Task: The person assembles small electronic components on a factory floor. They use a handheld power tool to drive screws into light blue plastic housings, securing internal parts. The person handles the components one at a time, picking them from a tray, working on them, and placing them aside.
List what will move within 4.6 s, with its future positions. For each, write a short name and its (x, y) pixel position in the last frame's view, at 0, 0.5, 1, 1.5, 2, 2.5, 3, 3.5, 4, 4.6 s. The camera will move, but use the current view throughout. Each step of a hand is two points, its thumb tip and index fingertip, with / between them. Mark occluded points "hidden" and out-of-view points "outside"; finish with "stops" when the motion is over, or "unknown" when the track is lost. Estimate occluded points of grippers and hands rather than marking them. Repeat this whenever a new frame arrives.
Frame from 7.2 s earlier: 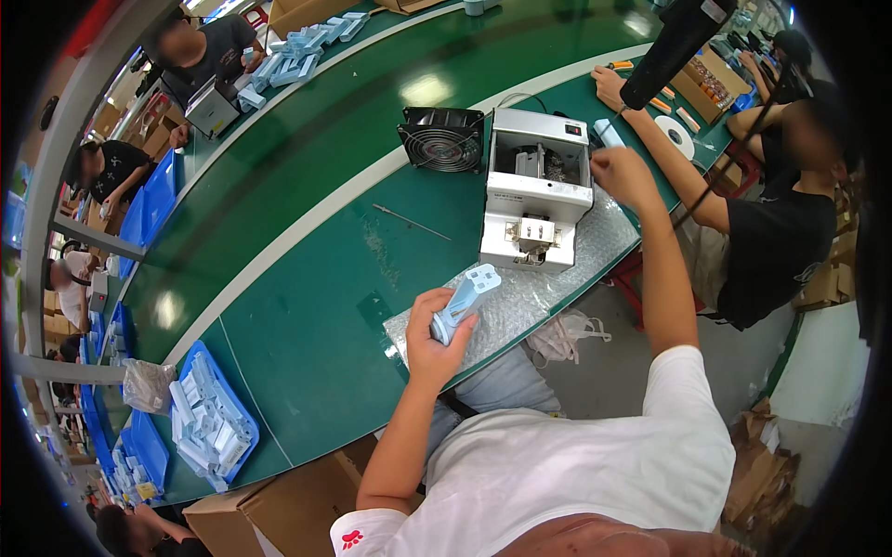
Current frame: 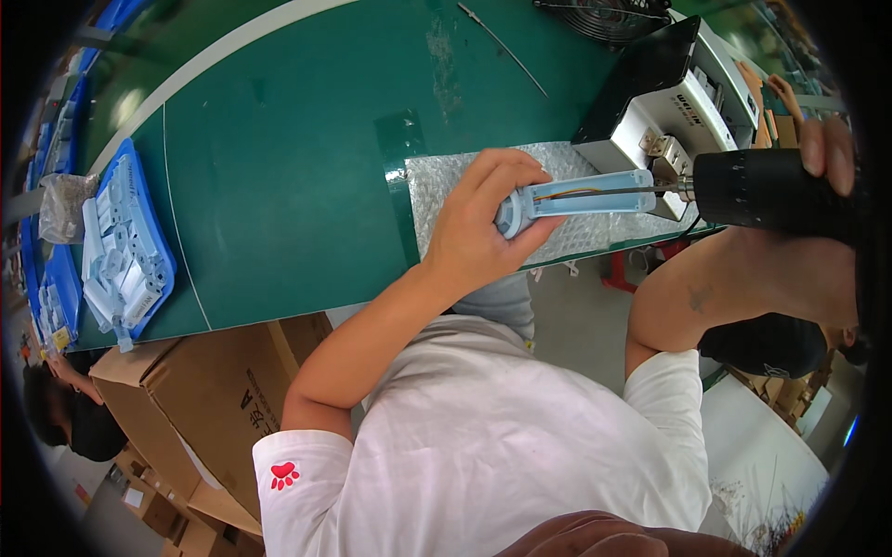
light blue plastic housing: (571, 199) (572, 197) outside outside stops
black electric screwdriver: hidden (772, 193) (801, 202) (795, 160) hidden hidden hidden hidden hidden hidden
left hand: (552, 218)/(544, 183) (556, 221)/(546, 181) outside (346, 28)/(339, 34) (318, 31)/(327, 32) (313, 42)/(318, 26) (311, 49)/(318, 27) (343, 51)/(340, 34) (351, 49)/(349, 39) (340, 50)/(340, 42)

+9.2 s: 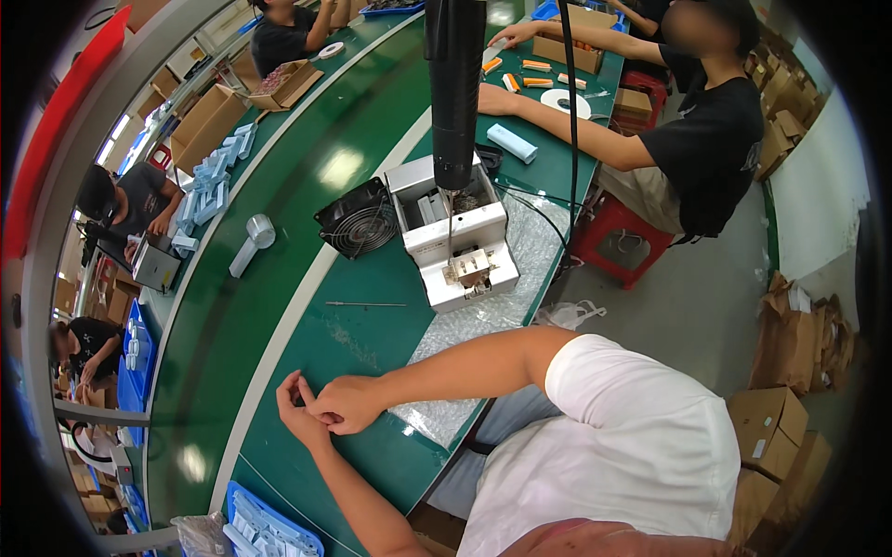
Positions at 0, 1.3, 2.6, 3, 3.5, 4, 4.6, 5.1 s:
light blue plastic housing: hidden hidden hidden hidden (183, 390) (183, 390) (239, 416) (384, 377)
left hand: (301, 379)/(299, 375) (296, 380)/(286, 370) (302, 385)/(292, 375) (304, 384)/(294, 377) (305, 385)/(294, 379) (267, 409)/(242, 410) (254, 426)/(229, 427) (395, 393)/(373, 379)
right hand: (335, 427)/(335, 418) (328, 427)/(327, 419) (334, 428)/(335, 420) (334, 427)/(333, 418) (334, 430)/(329, 424) (347, 425)/(346, 416) (327, 431)/(329, 423) (456, 147)/(532, 76)

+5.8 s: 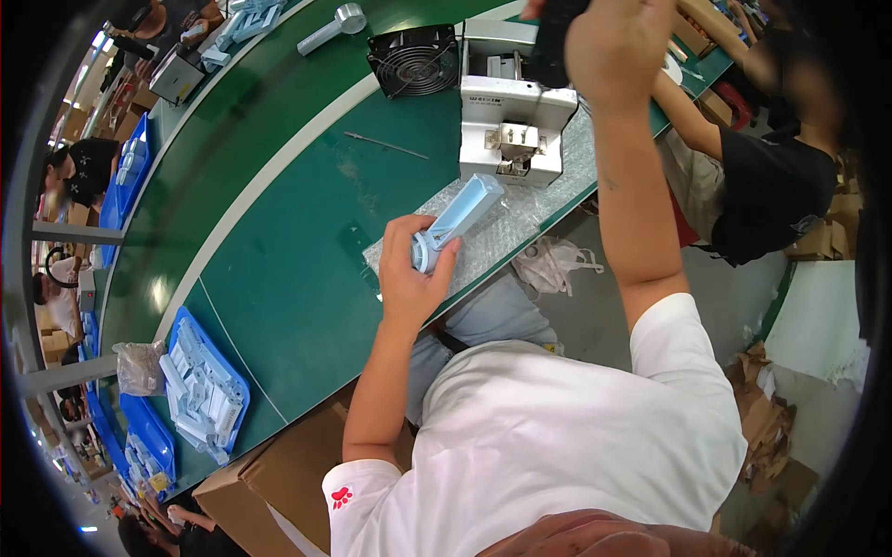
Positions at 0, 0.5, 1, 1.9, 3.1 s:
black electric screwdriver: (557, 31) (559, 26) (551, 55) (594, 84) (587, 31)
right hand: outside (688, 3)/outside outside/(461, 22) (688, 44)/outside outside

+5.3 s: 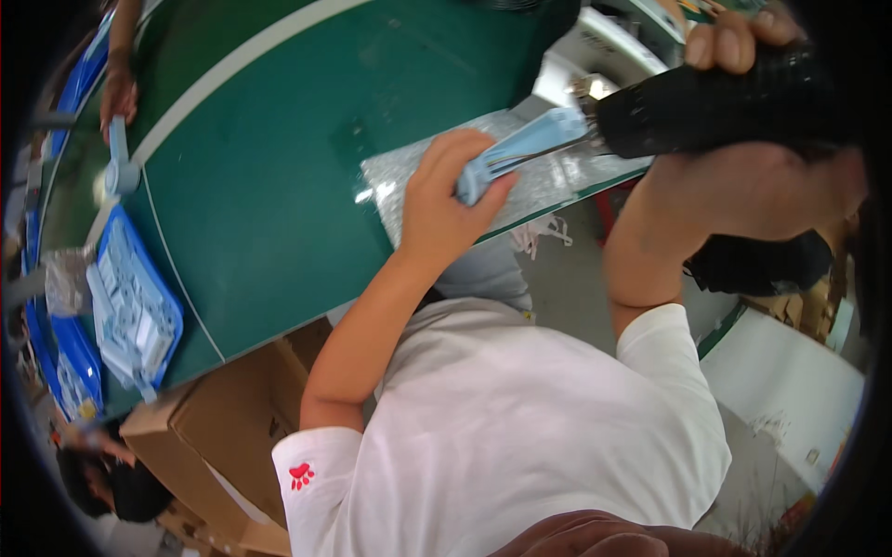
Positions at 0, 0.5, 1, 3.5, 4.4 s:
light blue plastic housing: (519, 153) (532, 148) (524, 154) outside hidden
light blue plastic housing: (120, 159) (120, 159) (120, 159) (347, 84) hidden
black electric screwdriver: (718, 104) (737, 65) (753, 138) (747, 55) (703, 70)
left hand: (505, 179)/(493, 145) (499, 180)/(486, 146) (504, 181)/(494, 148) (337, 115)/(325, 102) unknown

